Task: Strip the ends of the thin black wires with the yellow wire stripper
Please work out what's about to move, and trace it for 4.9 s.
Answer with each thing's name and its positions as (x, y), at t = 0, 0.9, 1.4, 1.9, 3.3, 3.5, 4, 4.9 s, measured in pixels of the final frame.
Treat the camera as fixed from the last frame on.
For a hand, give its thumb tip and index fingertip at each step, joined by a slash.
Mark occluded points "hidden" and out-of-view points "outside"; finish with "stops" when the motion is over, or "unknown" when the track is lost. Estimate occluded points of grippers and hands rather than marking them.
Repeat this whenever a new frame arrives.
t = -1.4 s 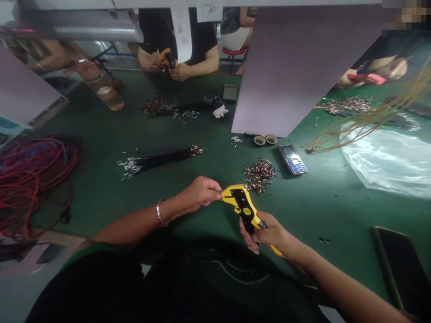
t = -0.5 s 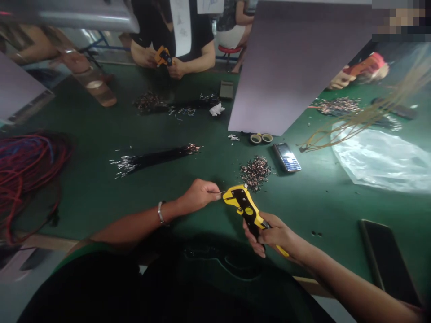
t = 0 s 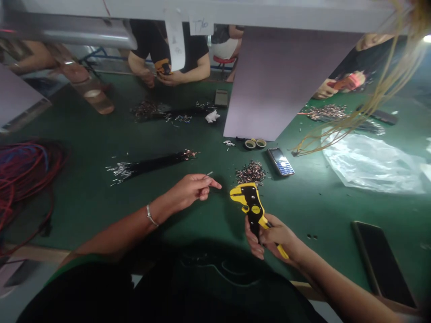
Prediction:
yellow and black wire stripper: (255, 210) (259, 210) (258, 209) (249, 208) (241, 212) (243, 212) (236, 213) (232, 211)
thin black wire: (204, 178) (203, 176) (203, 174) (209, 171) (211, 171) (208, 168) (204, 167) (205, 169)
left hand: (216, 181)/(220, 188) (215, 199)/(217, 199) (210, 188)/(211, 189) (211, 174)/(215, 179) (210, 176)/(213, 178) (207, 173)/(209, 175) stops
right hand: (265, 246)/(254, 230) (266, 245)/(255, 229) (264, 244)/(254, 228) (256, 242)/(246, 225) (247, 242)/(236, 228) (250, 242)/(238, 229) (245, 242)/(229, 225) (236, 241)/(222, 223)

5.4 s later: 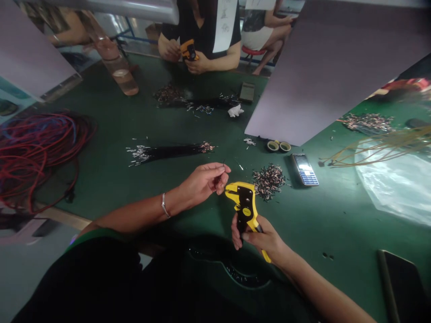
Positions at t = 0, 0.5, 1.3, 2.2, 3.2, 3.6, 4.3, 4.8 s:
yellow and black wire stripper: (246, 213) (247, 217) (246, 224) (250, 223) (250, 225) (296, 223) (263, 221) (245, 223)
thin black wire: (226, 165) (226, 165) (230, 183) (228, 184) (228, 184) (212, 159) (218, 164) (218, 163)
left hand: (225, 170)/(230, 172) (227, 172)/(230, 175) (230, 187)/(228, 191) (228, 187)/(227, 190) (229, 189)/(226, 191) (216, 167)/(215, 168) stops
right hand: (242, 238)/(238, 226) (241, 239)/(240, 232) (253, 251)/(246, 240) (259, 256)/(246, 239) (261, 259)/(248, 243) (285, 249)/(277, 236) (264, 244)/(258, 228) (252, 234)/(249, 216)

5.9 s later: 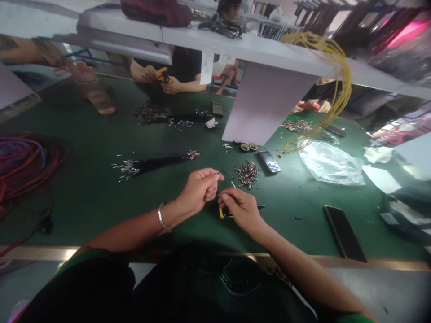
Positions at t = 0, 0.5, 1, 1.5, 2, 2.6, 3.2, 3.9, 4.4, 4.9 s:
yellow and black wire stripper: (228, 213) (228, 213) (228, 213) (228, 213) (228, 213) (228, 213) (228, 213) (233, 214) (242, 209) (256, 203)
thin black wire: (222, 174) (225, 173) (237, 171) (241, 175) (238, 171) (243, 170) (239, 168) (229, 161) stops
left hand: (222, 176)/(222, 179) (228, 178)/(228, 180) (238, 170)/(239, 171) (240, 164)/(240, 164) (237, 160)/(236, 158) (243, 162)/(244, 160) (239, 163)/(239, 162) (229, 149)/(230, 151) (229, 147)/(231, 149) (227, 150)/(230, 152)
right hand: (223, 197)/(220, 202) (240, 206)/(234, 208) (251, 202)/(242, 202) (255, 199)/(245, 196) (252, 197)/(244, 198) (254, 187)/(249, 189) (253, 187)/(249, 189) (247, 220)/(244, 202) (257, 215)/(251, 202) (262, 218)/(251, 197)

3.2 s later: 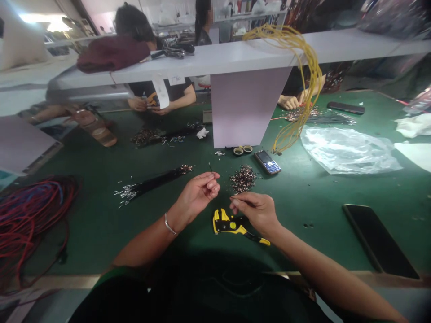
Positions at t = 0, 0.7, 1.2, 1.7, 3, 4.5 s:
yellow and black wire stripper: (234, 226) (234, 226) (242, 220) (255, 213) (247, 214) (247, 215)
thin black wire: (218, 183) (202, 179) (198, 177) (202, 176) (205, 182) (203, 175)
left hand: (216, 177)/(217, 176) (200, 166)/(202, 168) (198, 165)/(200, 167) (201, 167)/(204, 168) (203, 170)/(205, 171) (205, 174)/(207, 173)
right hand: (234, 201)/(230, 204) (241, 235)/(236, 215) (249, 230)/(243, 215) (251, 235)/(240, 211) (235, 229)/(228, 210) (233, 227)/(228, 215)

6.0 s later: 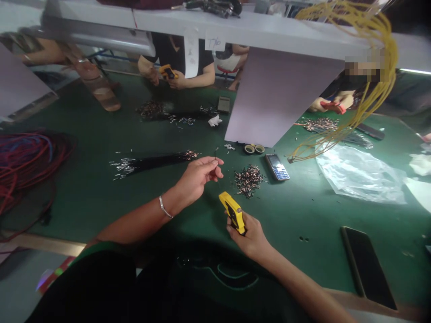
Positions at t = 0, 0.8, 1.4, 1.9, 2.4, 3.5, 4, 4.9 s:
yellow and black wire stripper: (234, 215) (230, 218) (222, 220) (223, 218) (235, 227) (241, 239) (243, 247) (266, 248)
thin black wire: (218, 164) (218, 165) (221, 167) (223, 170) (234, 185) (233, 196) (236, 198) (267, 204)
left hand: (219, 163)/(223, 164) (221, 165)/(224, 166) (222, 173)/(226, 174) (224, 176)/(227, 178) (235, 190)/(235, 193) (238, 200)/(230, 207) (240, 204)/(230, 212) (278, 212)/(260, 216)
right hand: (231, 226)/(230, 225) (228, 229)/(225, 225) (226, 231)/(222, 227) (232, 233)/(227, 229) (246, 239)/(239, 231) (255, 245)/(248, 237) (259, 252)/(251, 243) (282, 255)/(272, 243)

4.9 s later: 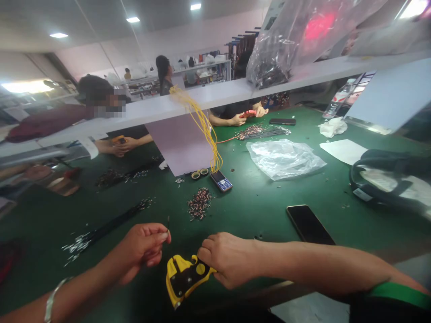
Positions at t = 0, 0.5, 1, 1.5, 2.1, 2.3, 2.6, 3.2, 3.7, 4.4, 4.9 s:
yellow and black wire stripper: (197, 271) (200, 247) (198, 257) (163, 273) (181, 291) (182, 282) (193, 271) (213, 262) (196, 283) (182, 269) (178, 254)
thin black wire: (168, 231) (171, 209) (165, 220) (119, 241) (119, 255) (125, 249) (144, 236) (150, 229) (142, 246) (149, 236) (148, 230)
left hand: (173, 234)/(168, 244) (177, 214)/(173, 222) (173, 223)/(170, 231) (125, 245)/(115, 255) (128, 258)/(126, 263) (131, 247)/(135, 247) (148, 250)/(155, 238) (158, 235)/(165, 233) (150, 249)/(149, 258) (155, 240)/(153, 248) (153, 232)/(152, 238)
right hand: (213, 271)/(205, 262) (216, 247)/(208, 241) (217, 257)/(209, 252) (177, 271)/(167, 273) (195, 295)/(184, 298) (199, 290)/(189, 292) (209, 279)/(202, 281) (224, 267)/(214, 265) (206, 284)/(194, 284) (177, 298)/(178, 290) (178, 280)/(175, 272)

